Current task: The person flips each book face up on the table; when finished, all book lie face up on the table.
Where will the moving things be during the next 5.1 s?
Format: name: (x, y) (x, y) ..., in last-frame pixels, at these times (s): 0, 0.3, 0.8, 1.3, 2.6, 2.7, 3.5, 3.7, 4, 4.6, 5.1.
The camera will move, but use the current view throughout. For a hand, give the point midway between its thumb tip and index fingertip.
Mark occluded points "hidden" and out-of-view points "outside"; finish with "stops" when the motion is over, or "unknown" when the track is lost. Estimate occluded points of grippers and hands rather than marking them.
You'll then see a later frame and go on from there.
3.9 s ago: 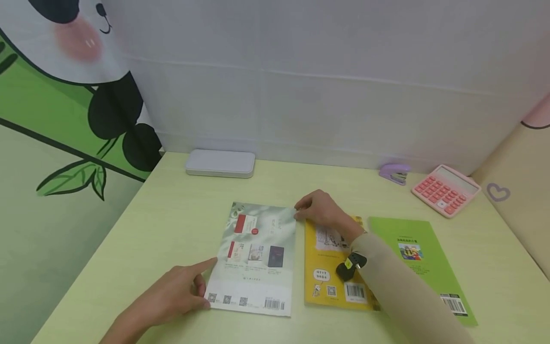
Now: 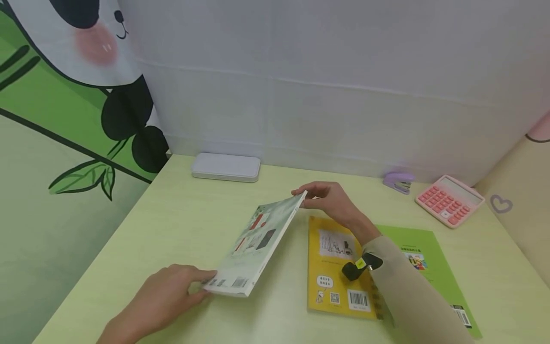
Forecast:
white book: (255, 243) (256, 240) (255, 231) (254, 225) (253, 221) (253, 221) (260, 228) (264, 232) (269, 236) (273, 246) (273, 249)
left hand: (208, 285) (204, 282) (201, 273) (197, 273) (189, 236) (189, 237) (197, 242) (203, 245) (210, 250) (214, 264) (214, 268)
right hand: (289, 198) (290, 196) (293, 190) (295, 185) (304, 172) (304, 173) (304, 185) (307, 188) (308, 194) (303, 203) (300, 206)

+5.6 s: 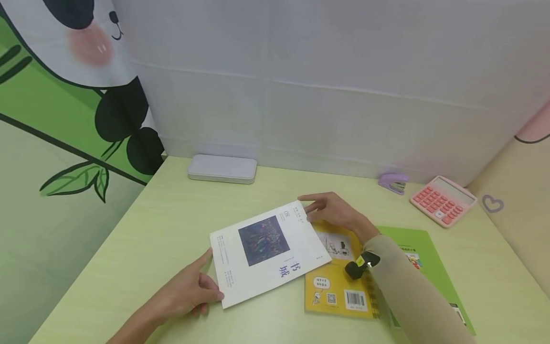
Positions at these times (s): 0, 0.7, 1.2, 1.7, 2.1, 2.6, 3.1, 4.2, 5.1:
white book: (269, 251) (269, 252) (269, 254) (268, 254) (268, 254) (268, 254) (268, 255) (258, 254) (249, 258)
left hand: (210, 270) (210, 272) (209, 270) (199, 249) (201, 239) (205, 240) (206, 240) (197, 257) (196, 273)
right hand: (295, 208) (293, 209) (295, 210) (310, 213) (316, 235) (316, 249) (318, 251) (308, 233) (287, 217)

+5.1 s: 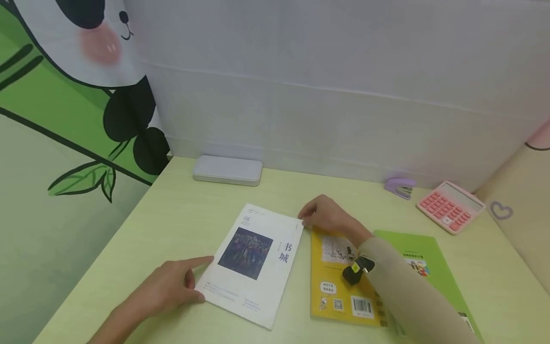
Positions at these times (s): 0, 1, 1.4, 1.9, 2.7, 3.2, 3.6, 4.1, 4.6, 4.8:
white book: (254, 261) (255, 255) (254, 245) (256, 236) (257, 230) stops
left hand: (202, 275) (205, 275) (207, 264) (210, 255) (213, 251) (214, 251) (214, 251) (234, 244) (282, 264) (295, 273)
right hand: (293, 220) (290, 215) (287, 214) (286, 210) (286, 206) (286, 205) (287, 204) (316, 189) (354, 209) (360, 222)

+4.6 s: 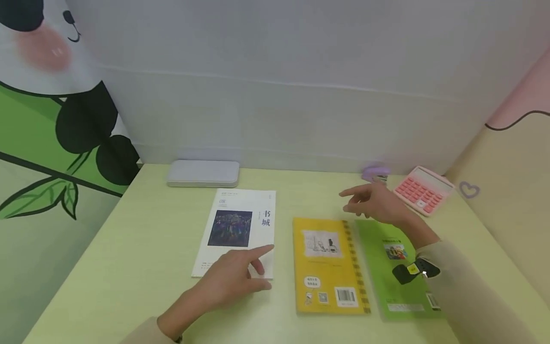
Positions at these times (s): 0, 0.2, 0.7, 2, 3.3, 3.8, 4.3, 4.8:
left hand: (265, 266) (279, 273) (293, 281) (293, 287) (290, 284) (291, 287) (290, 287) (284, 288)
right hand: (334, 203) (340, 215) (339, 223) (338, 225) (339, 217) (344, 221) stops

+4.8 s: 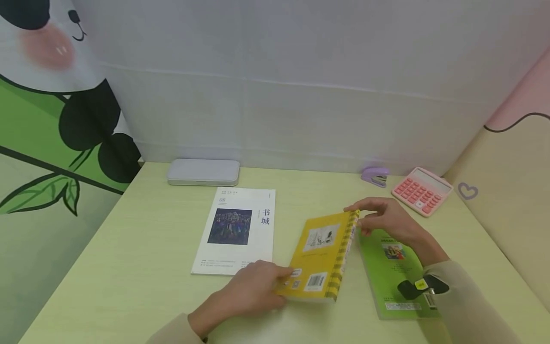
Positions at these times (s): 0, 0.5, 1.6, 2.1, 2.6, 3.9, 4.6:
yellow book: (321, 254) (318, 249) (306, 228) (300, 226) (295, 230) (292, 233) (291, 235)
left hand: (282, 285) (277, 285) (256, 235) (250, 226) (246, 228) (243, 234) (243, 236)
right hand: (344, 217) (342, 212) (343, 197) (334, 199) (327, 204) (321, 213) (321, 215)

